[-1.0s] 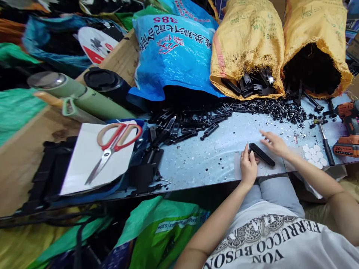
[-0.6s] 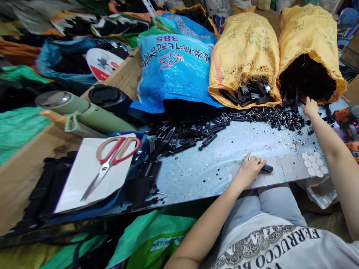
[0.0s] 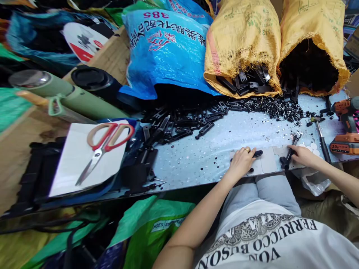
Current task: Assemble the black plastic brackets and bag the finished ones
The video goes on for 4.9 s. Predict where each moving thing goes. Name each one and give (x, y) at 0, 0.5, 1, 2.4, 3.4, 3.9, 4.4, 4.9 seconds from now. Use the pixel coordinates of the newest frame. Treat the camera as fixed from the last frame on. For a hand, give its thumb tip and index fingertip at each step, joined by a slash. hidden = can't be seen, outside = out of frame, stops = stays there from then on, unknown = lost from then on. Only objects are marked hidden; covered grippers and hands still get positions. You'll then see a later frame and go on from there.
black plastic bracket: (254, 155) (250, 156) (249, 159) (255, 154) (255, 154) (253, 154) (263, 154) (261, 161)
black plastic bracket arm: (291, 152) (269, 161) (265, 160) (281, 157) (281, 157) (281, 157) (274, 157) (271, 164)
left hand: (254, 158)/(256, 149) (259, 157)/(261, 151) (264, 164)/(259, 154) (236, 147)/(239, 146) (239, 151)/(241, 153) (245, 155)/(245, 147) (263, 161)/(262, 148) (258, 155)/(249, 159)
right hand: (293, 154)/(288, 147) (273, 163)/(275, 158) (270, 161)/(271, 156) (279, 118)/(276, 116) (272, 153)/(270, 156) (260, 158)/(254, 153) (274, 160)/(279, 152) (271, 168)/(279, 162)

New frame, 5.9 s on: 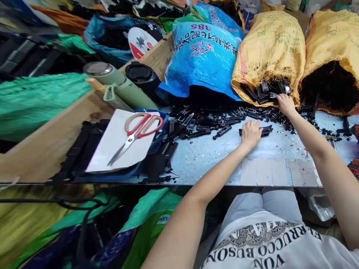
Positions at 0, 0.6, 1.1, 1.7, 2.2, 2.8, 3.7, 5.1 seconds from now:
black plastic bracket: hidden (274, 152) (275, 156) (277, 151) (270, 161) (265, 162) (264, 164) (275, 163)
black plastic bracket arm: hidden hidden hidden hidden hidden hidden (283, 169) (301, 173)
short black plastic link: hidden (231, 131) (262, 153) (269, 152) hidden hidden hidden (269, 169)
left hand: (261, 128)/(258, 121) (234, 134)/(232, 131) (265, 153)/(266, 145) (268, 152)/(270, 142) (263, 164)/(269, 150) (263, 165)/(269, 159) (275, 173)/(274, 160) (265, 150)/(261, 155)
right hand: (280, 101)/(277, 97) (286, 167)/(279, 168) (274, 147)/(269, 138) (273, 157)/(271, 140) (301, 118)/(299, 112) (322, 113)/(319, 114) (283, 170)/(285, 167) (294, 141)/(292, 140)

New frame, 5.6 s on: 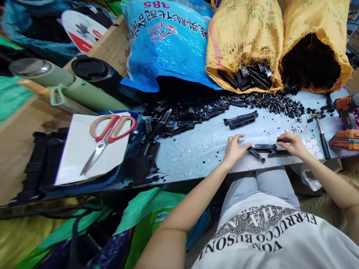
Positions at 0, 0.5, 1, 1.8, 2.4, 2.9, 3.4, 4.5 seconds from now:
black plastic bracket: (263, 147) (266, 149) (269, 150) (270, 151) (269, 150) (275, 204) (246, 143) (238, 127)
left hand: (251, 144)/(245, 137) (272, 158)/(272, 146) (273, 158)/(273, 145) (275, 158)/(272, 148) (269, 151)/(261, 151) (252, 190)/(265, 192) (251, 149)/(250, 139) (226, 124)/(225, 124)
right hand: (278, 144)/(278, 141) (277, 149)/(274, 148) (279, 149)/(273, 146) (280, 158)/(273, 148) (278, 157)/(284, 151) (282, 185)/(269, 188) (252, 98)/(254, 92) (260, 149)/(255, 140)

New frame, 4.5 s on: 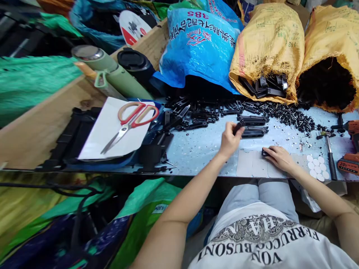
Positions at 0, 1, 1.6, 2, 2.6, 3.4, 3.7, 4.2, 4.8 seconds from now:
black plastic bracket: (265, 152) (267, 141) (268, 141) (260, 150) (253, 154) (264, 153) (261, 155) (262, 158) (264, 155)
short black plastic link: (238, 128) (265, 150) (266, 153) (251, 154) (245, 159) hidden hidden hidden hidden
left hand: (241, 128)/(239, 128) (261, 145)/(262, 132) (261, 138)/(266, 129) (253, 154)/(247, 142) (240, 164)/(243, 158) (261, 155)/(265, 150) (259, 159)/(262, 152) stops
right hand: (267, 157)/(264, 148) (266, 144)/(265, 129) (263, 144)/(268, 127) (279, 116)/(277, 110) unknown

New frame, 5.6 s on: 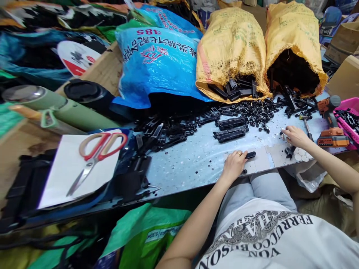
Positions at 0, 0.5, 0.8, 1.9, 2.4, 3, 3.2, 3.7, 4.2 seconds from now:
black plastic bracket: (248, 155) (248, 156) (244, 157) (239, 157) (240, 160) (246, 156) (253, 152) (249, 152) (249, 153)
black plastic bracket arm: (291, 149) (292, 151) (269, 157) (254, 157) (254, 157) (259, 154) (264, 152) stops
left hand: (246, 159)/(248, 153) (246, 159)/(247, 152) (249, 158)/(250, 151) (255, 163)/(248, 148) (255, 163)/(251, 152) (261, 158)/(258, 146) (263, 133)/(266, 131) (234, 149)/(235, 152) (237, 153)/(235, 156)
right hand: (288, 137)/(284, 134) (297, 147)/(290, 143) (276, 157)/(274, 154) (258, 159)/(263, 156) (259, 158)/(262, 156) (265, 156)/(268, 152) (269, 139)/(271, 137) (267, 142)/(264, 141) (261, 148)/(263, 148)

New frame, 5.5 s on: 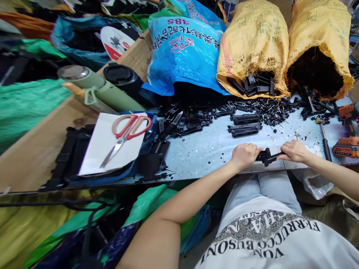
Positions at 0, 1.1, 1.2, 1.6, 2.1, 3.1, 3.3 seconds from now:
black plastic bracket: (263, 156) (254, 145) (254, 145) (253, 145) (259, 151) (243, 131) (242, 132)
small hammer: (324, 139) (298, 140) (296, 144) (305, 136) (310, 129) stops
black plastic bracket arm: (275, 156) (275, 141) (275, 141) (275, 141) (271, 152) hidden hidden
left hand: (261, 148)/(254, 151) (255, 152)/(259, 143) (255, 152)/(259, 143) (255, 150)/(259, 143) (257, 149)/(248, 150) (245, 133)/(246, 126) (227, 114)/(226, 112)
right hand: (275, 157)/(282, 152) (306, 143)/(301, 150) (299, 149)/(296, 157) (312, 143)/(310, 152) (272, 156)/(277, 150) (267, 89)/(276, 91) (267, 92)/(275, 92)

